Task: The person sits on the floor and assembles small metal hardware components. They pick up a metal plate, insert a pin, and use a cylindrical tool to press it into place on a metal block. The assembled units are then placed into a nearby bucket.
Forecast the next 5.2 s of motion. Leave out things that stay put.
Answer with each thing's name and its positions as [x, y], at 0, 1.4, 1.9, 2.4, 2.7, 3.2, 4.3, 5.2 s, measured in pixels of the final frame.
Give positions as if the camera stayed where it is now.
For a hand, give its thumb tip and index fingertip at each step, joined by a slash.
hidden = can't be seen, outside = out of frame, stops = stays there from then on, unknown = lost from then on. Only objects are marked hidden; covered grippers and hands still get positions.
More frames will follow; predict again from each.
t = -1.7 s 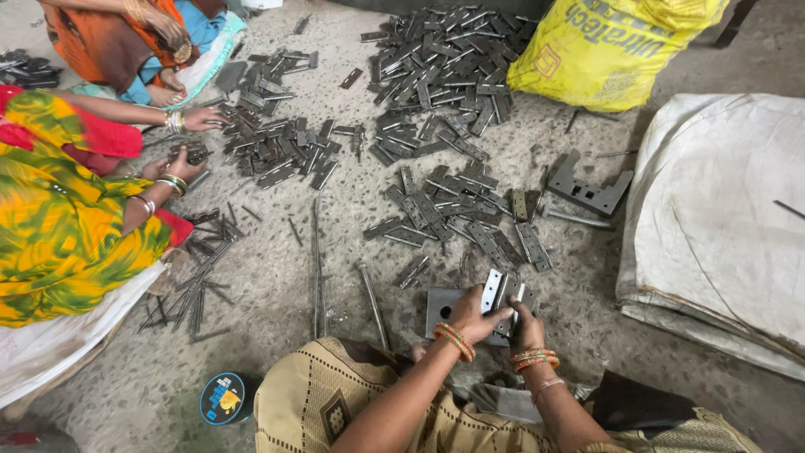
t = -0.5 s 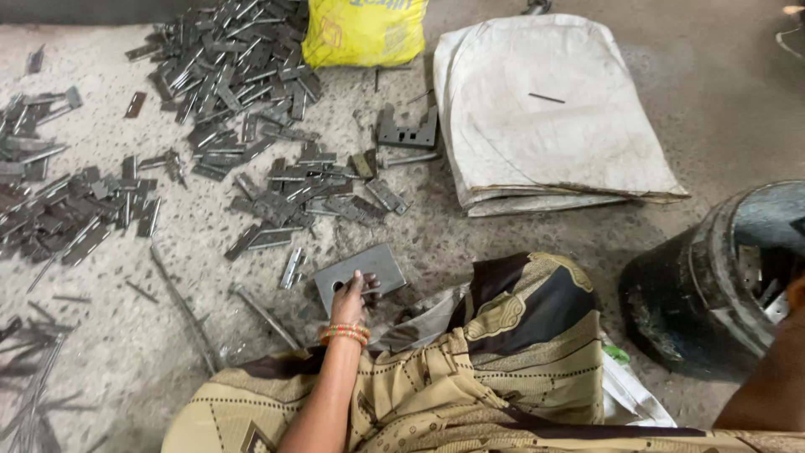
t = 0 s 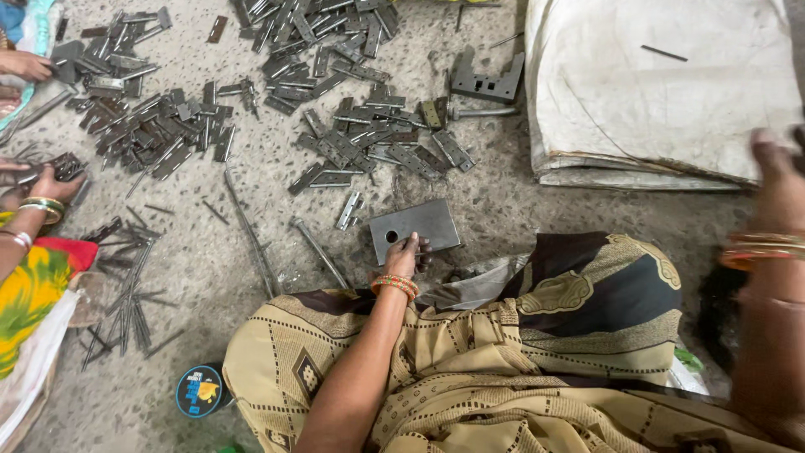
dark steel hinge: [414, 161] [391, 163] [377, 146] [420, 220] [443, 216] [448, 194] [456, 191] [461, 186]
left hand: [415, 228]/[428, 238] [403, 179]/[375, 179] [378, 175]/[367, 167] [399, 257]/[397, 242] [436, 240]/[426, 227] [434, 222]/[435, 216] [436, 227]/[435, 208] [436, 219]/[437, 204]
right hand: [695, 144]/[741, 112] [463, 196]/[466, 187] [453, 205]/[455, 195] [440, 229]/[442, 216] [434, 222]/[442, 223] [443, 206]/[445, 197] [448, 212]/[444, 203] [453, 202]/[449, 195]

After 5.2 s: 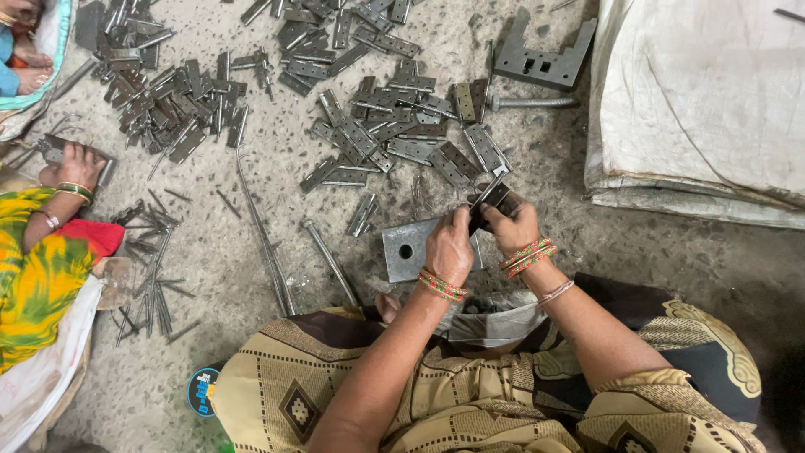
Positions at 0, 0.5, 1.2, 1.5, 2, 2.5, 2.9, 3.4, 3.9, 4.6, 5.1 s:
long steel bolt: [332, 263] [332, 263] [332, 263] [329, 247] [312, 208] [442, 238] [403, 214] [438, 251] [430, 243] [409, 246] [446, 224]
dark steel hinge: [491, 203] [488, 205] [467, 209] [454, 220] [454, 226] [459, 225] [462, 234] [470, 235] [469, 231] [460, 224] [460, 223]
left hand: [461, 228]/[465, 211] [462, 235]/[464, 212] [426, 212]/[424, 205] [356, 252]/[345, 261] [332, 219]/[339, 219] [445, 256]/[438, 266] [408, 229]/[409, 245] [431, 264]/[417, 269] [425, 261]/[415, 265] [415, 255]/[406, 261] [439, 259]/[432, 243]
right hand: [485, 207]/[482, 197] [481, 211]/[477, 196] [473, 213]/[476, 192] [466, 226]/[462, 200] [466, 231]/[476, 221] [470, 230]/[474, 224] [470, 233]/[487, 214] [478, 230]/[496, 218] [477, 228]/[492, 217] [465, 212]/[464, 194] [459, 218]/[458, 203]

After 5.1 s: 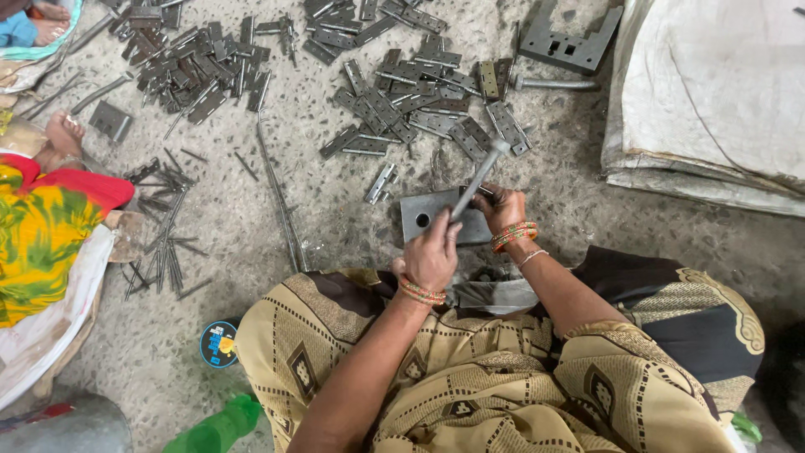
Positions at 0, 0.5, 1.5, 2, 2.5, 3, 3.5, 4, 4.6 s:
long steel bolt: [475, 184] [462, 196] [349, 214] [342, 218] stops
small shiny hinge: [380, 182] [380, 182] [380, 182] [380, 182] [388, 174] [505, 226] outside hidden hidden
dark steel hinge: [478, 195] [480, 198] [524, 188] stops
left hand: [451, 232]/[445, 217] [446, 229]/[440, 219] [369, 221]/[364, 226] [379, 196]/[369, 185] [386, 186]/[383, 186] [449, 231]/[452, 217] [418, 187]/[420, 190] [415, 190]/[416, 197] [437, 204]/[443, 204]
right hand: [470, 198]/[470, 183] [467, 199]/[468, 187] [543, 162]/[565, 146] [549, 172]/[548, 160] [484, 215]/[486, 202] [465, 224]/[466, 221] [740, 421]/[745, 410] outside [724, 254]/[758, 231]

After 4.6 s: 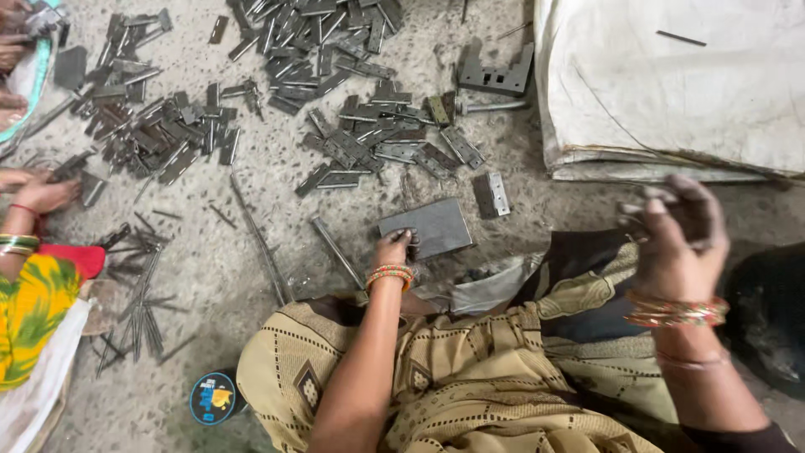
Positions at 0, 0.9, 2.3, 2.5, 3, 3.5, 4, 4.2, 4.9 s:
dark steel hinge: [435, 161] [449, 167] [464, 191] [461, 205] [495, 190] [485, 187] stops
dark steel hinge: [463, 147] [463, 147] [463, 147] [463, 147] [463, 147] [463, 147] [452, 136] [450, 134] [432, 197]
left hand: [411, 226]/[417, 226] [427, 208]/[430, 205] [411, 196]/[414, 192] [411, 199]/[411, 196] [413, 204]/[414, 200] [429, 211]/[430, 208] [441, 215]/[441, 212] [440, 215]/[441, 213] [430, 228]/[430, 194]
right hand: [656, 209]/[675, 185] [448, 186]/[460, 160] [471, 200]/[470, 188] [464, 208]/[465, 200] [503, 186]/[514, 182] [489, 157]/[492, 141] [477, 162]/[470, 138] [474, 159]/[470, 138] [458, 204]/[446, 194]

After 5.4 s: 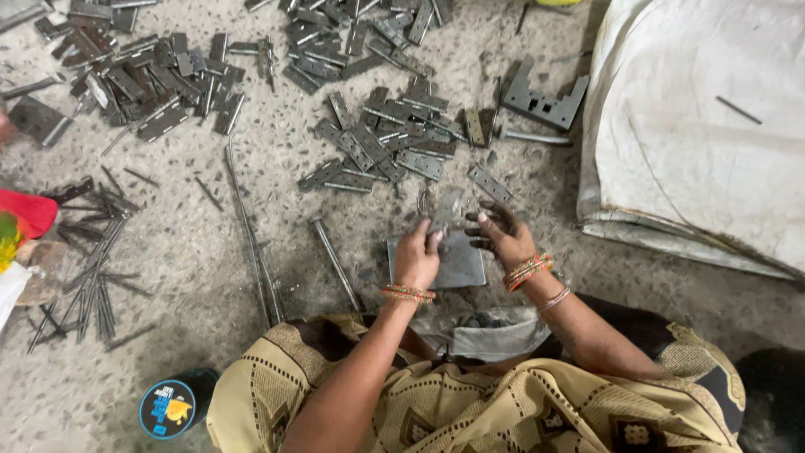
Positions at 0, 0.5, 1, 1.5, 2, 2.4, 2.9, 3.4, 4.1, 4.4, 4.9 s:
long steel bolt: [336, 263] [336, 263] [336, 263] [336, 263] [336, 263] [336, 263] [328, 244] [322, 243] [456, 234] [481, 215] [482, 225]
dark steel hinge: [447, 211] [422, 228] [420, 234] [471, 234] [468, 229] [477, 234] [477, 218] [467, 225] [464, 229] [461, 229] [469, 233]
left hand: [437, 234]/[431, 223] [416, 248]/[407, 236] [414, 263]/[405, 249] [449, 265]/[446, 253] [452, 241]/[457, 244] [452, 238]/[458, 241] [338, 247]/[337, 249] [333, 259]/[335, 264] [431, 259]/[425, 241] [440, 258]/[433, 237] [443, 262]/[437, 238]
right hand: [484, 218]/[482, 206] [480, 223]/[476, 215] [473, 230]/[470, 223] [468, 232]/[471, 229] [478, 229]/[483, 213] [483, 228]/[484, 219] [473, 218]/[478, 212] [456, 226]/[459, 212] [453, 230]/[455, 216] stops

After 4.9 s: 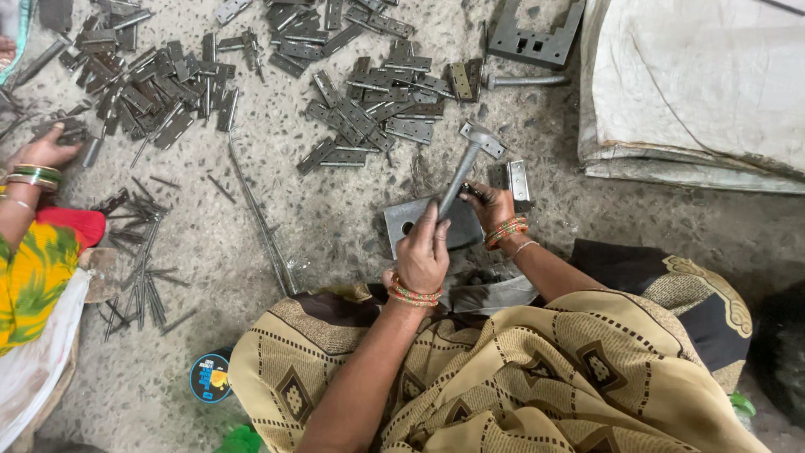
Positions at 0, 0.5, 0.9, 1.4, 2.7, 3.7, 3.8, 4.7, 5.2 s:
long steel bolt: [458, 181] [461, 187] [453, 178] [464, 181] [367, 196] [331, 223] stops
dark steel hinge: [473, 193] [470, 193] [468, 192] [470, 193] [502, 185] [537, 187] [537, 187] hidden hidden
folded steel hinge: [484, 140] [484, 140] [484, 140] [484, 140] [484, 140] [484, 140] [484, 140] [486, 131] [475, 166]
left hand: [442, 225]/[434, 201] [441, 230]/[436, 206] [438, 226]/[428, 200] [439, 232]/[435, 207] [373, 212]/[371, 209] [381, 206]/[372, 195] [393, 212]/[386, 199] [463, 161]/[460, 157] [478, 172]/[477, 151]
right hand: [461, 194]/[462, 179] [460, 193]/[461, 180] [460, 193]/[461, 180] [461, 191]/[463, 180] [480, 176]/[494, 174] [548, 135]/[549, 130] [539, 133]/[542, 126] [498, 131]/[506, 115] [488, 139]/[486, 137]

